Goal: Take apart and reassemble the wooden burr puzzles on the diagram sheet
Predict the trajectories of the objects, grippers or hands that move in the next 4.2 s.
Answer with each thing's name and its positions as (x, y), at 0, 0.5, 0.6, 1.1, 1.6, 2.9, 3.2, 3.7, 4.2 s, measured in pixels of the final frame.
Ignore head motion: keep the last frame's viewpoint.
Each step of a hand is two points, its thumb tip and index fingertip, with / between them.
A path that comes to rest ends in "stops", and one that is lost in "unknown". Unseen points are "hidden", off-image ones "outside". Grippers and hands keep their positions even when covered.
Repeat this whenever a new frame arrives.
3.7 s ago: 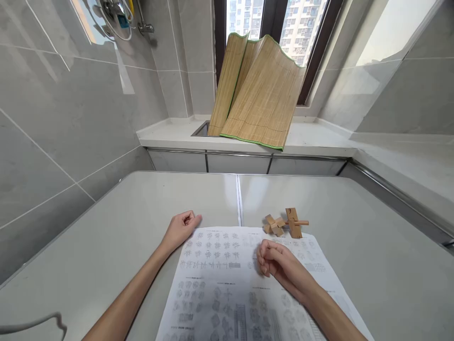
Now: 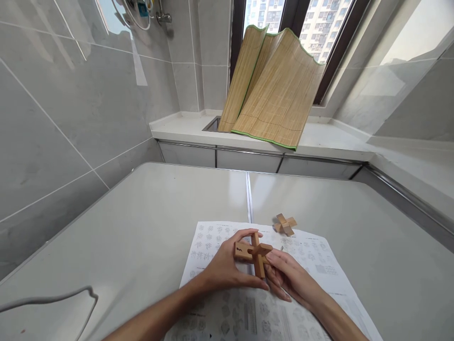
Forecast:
flat notched wooden puzzle piece: (258, 262) (257, 250) (257, 250) (251, 249) (250, 252) (215, 223) (215, 225) (211, 227) (211, 227)
flat notched wooden puzzle piece: (248, 253) (253, 237) (252, 237) (252, 236) (255, 230) (265, 229) (262, 230) (256, 253) (263, 258)
flat slotted wooden puzzle piece: (262, 250) (265, 238) (265, 239) (263, 242) (264, 242) (269, 234) (267, 237) (256, 256) (258, 259)
left hand: (268, 296)/(260, 233) (265, 267)/(260, 244) (265, 267)/(260, 244) (262, 267)/(257, 246) (261, 264)/(249, 254) (213, 222)/(207, 226) (218, 217)/(215, 219) (250, 238)/(248, 250) (250, 240)/(248, 244)
right hand: (266, 251)/(270, 271) (270, 248)/(271, 263) (270, 248)/(271, 264) (269, 248)/(272, 264) (270, 243)/(268, 256) (276, 238)/(274, 253) (274, 241)/(273, 256) (266, 254)/(256, 251) (269, 265)/(253, 247)

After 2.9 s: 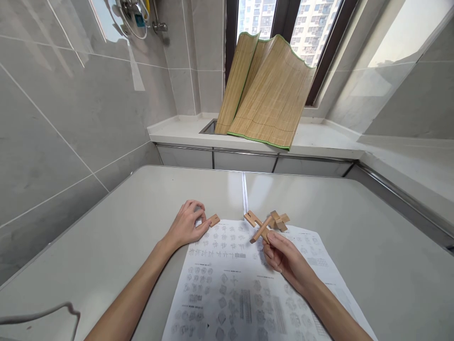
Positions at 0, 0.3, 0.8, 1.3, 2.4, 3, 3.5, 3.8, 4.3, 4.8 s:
flat notched wooden puzzle piece: (257, 224) (254, 225) (248, 246) (253, 250) (249, 243) (248, 241) (245, 235) (243, 238) (241, 241) hidden
flat slotted wooden puzzle piece: (261, 229) (259, 232) (247, 248) (247, 250) (261, 247) (270, 244) (262, 243) (259, 249) (260, 254) (242, 242)
left hand: (209, 221)/(205, 225) (214, 215)/(212, 217) (243, 234)/(242, 245) (243, 235)/(242, 240) (242, 233)/(242, 242) (241, 230)/(240, 241) (241, 233)/(242, 233) (241, 238)/(240, 235) (241, 244)/(239, 230) (244, 253)/(250, 232)
right hand: (268, 233)/(267, 247) (266, 236)/(265, 250) (258, 248)/(250, 246) (261, 257)/(247, 243) (264, 246)/(256, 239) (271, 241)/(266, 237) (263, 239)/(262, 239) (260, 245)/(261, 238) (259, 245)/(261, 242) (254, 249)/(249, 243)

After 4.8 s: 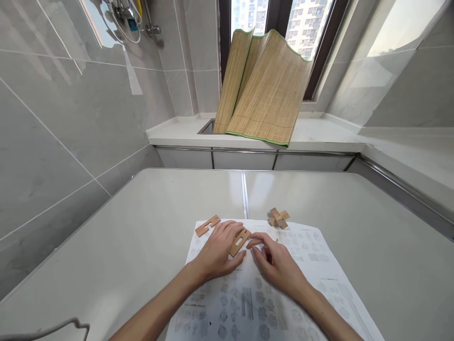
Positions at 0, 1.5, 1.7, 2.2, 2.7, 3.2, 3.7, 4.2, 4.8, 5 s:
flat slotted wooden puzzle piece: (240, 242) hidden (228, 216) (221, 222) stops
pale wooden block burr puzzle: (278, 218) (278, 218) (279, 217) (276, 218) (273, 219) (254, 232) (247, 238) (248, 245) (245, 237) (251, 245)
left hand: (244, 252)/(249, 231) (233, 238)/(239, 225) (236, 243)/(243, 237) (236, 243)/(242, 244) (239, 247)/(244, 250) (249, 242)/(251, 232) (255, 254)/(249, 226) (259, 266)/(250, 232) (252, 245)/(248, 232) (257, 251)/(255, 239)
right hand: (254, 248)/(249, 241) (271, 227)/(272, 228) (278, 224)/(278, 221) unknown

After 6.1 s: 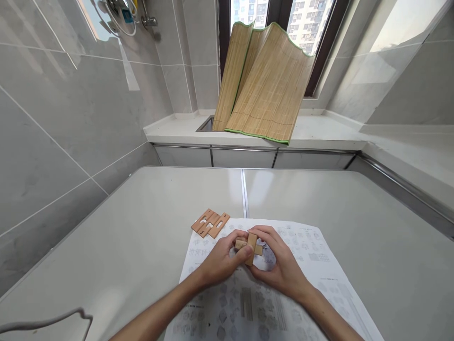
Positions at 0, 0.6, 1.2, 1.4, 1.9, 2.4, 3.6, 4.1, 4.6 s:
pale wooden block burr puzzle: (249, 247) (247, 249) (231, 232) (242, 243) (245, 248) (245, 246) (243, 251) (212, 252) (192, 252)
left hand: (253, 246)/(255, 240) (257, 263)/(254, 241) (240, 244)/(233, 223) (250, 259)/(242, 227) (255, 270)/(248, 235) (250, 264)/(245, 232) (253, 272)/(254, 237) (223, 267)/(217, 234) (204, 257)/(193, 237)
right hand: (253, 260)/(247, 234) (257, 266)/(245, 237) (256, 256)/(254, 232) (251, 258)/(251, 235) (256, 246)/(253, 242) (271, 228)/(266, 232) (255, 240)/(253, 238) (260, 238)/(257, 239) (262, 244)/(259, 243)

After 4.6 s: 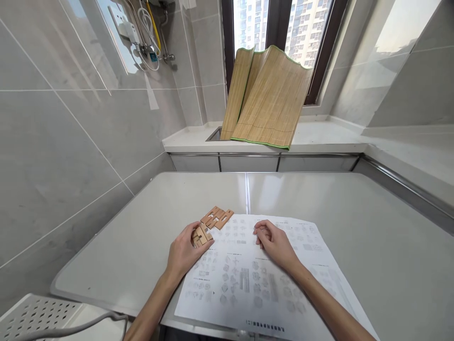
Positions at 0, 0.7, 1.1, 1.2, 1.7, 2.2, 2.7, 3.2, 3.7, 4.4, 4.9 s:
flat notched wooden puzzle piece: (210, 216) (210, 216) (210, 216) (210, 216) (210, 216) (210, 216) (210, 216) (214, 213) (246, 224) (243, 220) hidden
flat notched wooden puzzle piece: (217, 218) (217, 218) (217, 218) (217, 218) (217, 218) (217, 218) (217, 218) (220, 217) (256, 230) (258, 225) (259, 228)
flat slotted wooden puzzle piece: (225, 219) (225, 219) (225, 219) (225, 219) (225, 219) (225, 219) (225, 219) (227, 218) (266, 235) (274, 229) (282, 222)
left hand: (211, 240)/(202, 225) (194, 212)/(195, 218) (195, 213)/(196, 220) (196, 214)/(196, 221) (198, 217)/(198, 222) (197, 216)/(197, 220) (211, 226)/(208, 219) (232, 236)/(230, 221) (256, 242)/(256, 224) (255, 235)/(262, 217) (256, 235)/(254, 224)
right hand: (258, 231)/(256, 231) (258, 228)/(256, 231) (259, 227)/(256, 230) (259, 227)/(256, 230) (257, 227)/(256, 232) (258, 228)/(256, 232) (260, 228)/(257, 232) (259, 228)/(256, 231) (263, 226)/(262, 225) (266, 227)/(268, 222) (269, 216)/(269, 222)

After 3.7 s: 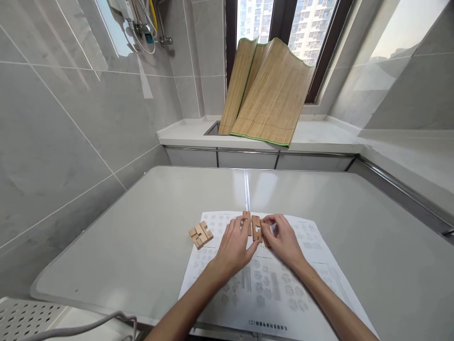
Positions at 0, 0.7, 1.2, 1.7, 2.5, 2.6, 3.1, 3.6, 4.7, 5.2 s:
flat notched wooden puzzle piece: (256, 228) (258, 223) (258, 226) (270, 225) (268, 222) (268, 222) (265, 223) (264, 223) (260, 224) (257, 229)
flat slotted wooden puzzle piece: (265, 233) (271, 226) (280, 219) (280, 217) (280, 215) (280, 215) (280, 217) (276, 217) (269, 219) (265, 222)
left hand: (257, 241)/(257, 222) (256, 233)/(263, 215) (257, 233)/(255, 222) (259, 229)/(259, 233) (259, 227)/(255, 236) stops
right hand: (265, 224)/(264, 223) (267, 225)/(268, 220) (271, 214)/(270, 220) unknown

